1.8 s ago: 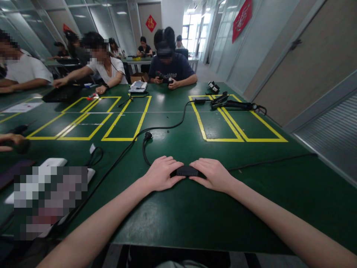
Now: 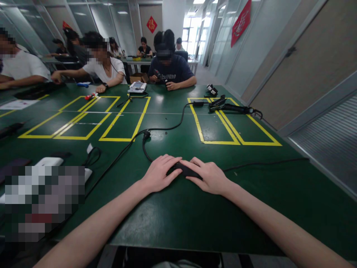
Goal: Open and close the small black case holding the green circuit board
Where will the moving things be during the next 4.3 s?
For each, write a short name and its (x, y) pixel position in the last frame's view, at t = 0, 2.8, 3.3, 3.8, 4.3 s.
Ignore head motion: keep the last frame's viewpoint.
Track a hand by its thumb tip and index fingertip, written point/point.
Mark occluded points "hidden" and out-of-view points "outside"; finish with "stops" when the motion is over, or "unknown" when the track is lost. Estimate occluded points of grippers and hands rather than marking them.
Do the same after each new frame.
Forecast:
black plastic case base: (186, 173) (260, 142) (256, 143) (252, 143) (229, 143)
green circuit board with black power cord: hidden hidden hidden (268, 141) (241, 144)
left hand: (180, 169)/(182, 161) (181, 176)/(182, 177) stops
right hand: (189, 175)/(181, 160) (253, 143)/(258, 139) (250, 144)/(252, 142) (262, 141)/(270, 138) (229, 145)/(232, 143)

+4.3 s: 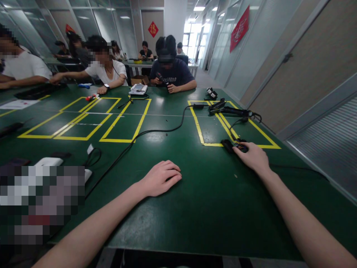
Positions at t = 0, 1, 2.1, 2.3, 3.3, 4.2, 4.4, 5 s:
black plastic case base: (229, 146) (184, 194) (183, 177) stops
green circuit board with black power cord: (240, 147) (187, 177) (184, 174) stops
left hand: (181, 177)/(182, 180) (182, 193)/(186, 168) (174, 173)/(179, 170) (172, 174)/(178, 170) (172, 171)/(172, 173) (171, 176)/(171, 177) (171, 174)/(171, 174) (173, 171)/(172, 175)
right hand: (228, 148)/(232, 146) (188, 181)/(181, 173) (188, 179)/(182, 170) (189, 177)/(182, 167) (197, 169)/(199, 176) (195, 175)/(195, 179) (196, 175)/(194, 177) (193, 170)/(194, 177)

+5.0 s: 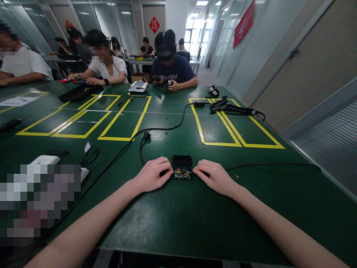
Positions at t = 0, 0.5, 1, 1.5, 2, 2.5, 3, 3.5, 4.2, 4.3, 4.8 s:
black plastic case lid: (182, 160) (182, 160) (182, 160) (182, 161) (182, 162) (182, 164) (182, 168) (181, 171) (187, 170) (186, 170) (186, 174)
left hand: (172, 170)/(171, 175) (171, 168)/(175, 165) (173, 168)/(176, 166) (172, 167)/(174, 169) (172, 167)/(174, 170) (171, 167)/(169, 168) (170, 173)/(169, 172) (174, 181)/(169, 173) (181, 176)/(183, 167) (181, 176)/(183, 167) (183, 178)/(184, 169)
right hand: (193, 169)/(194, 176) (192, 169)/(194, 174) (192, 168)/(186, 166) (193, 165)/(189, 163) (192, 165)/(187, 157) (192, 165)/(188, 161) (191, 174)/(192, 171) (192, 179)/(193, 178) (190, 176)/(184, 169) (188, 176)/(185, 170) (186, 179)/(186, 171)

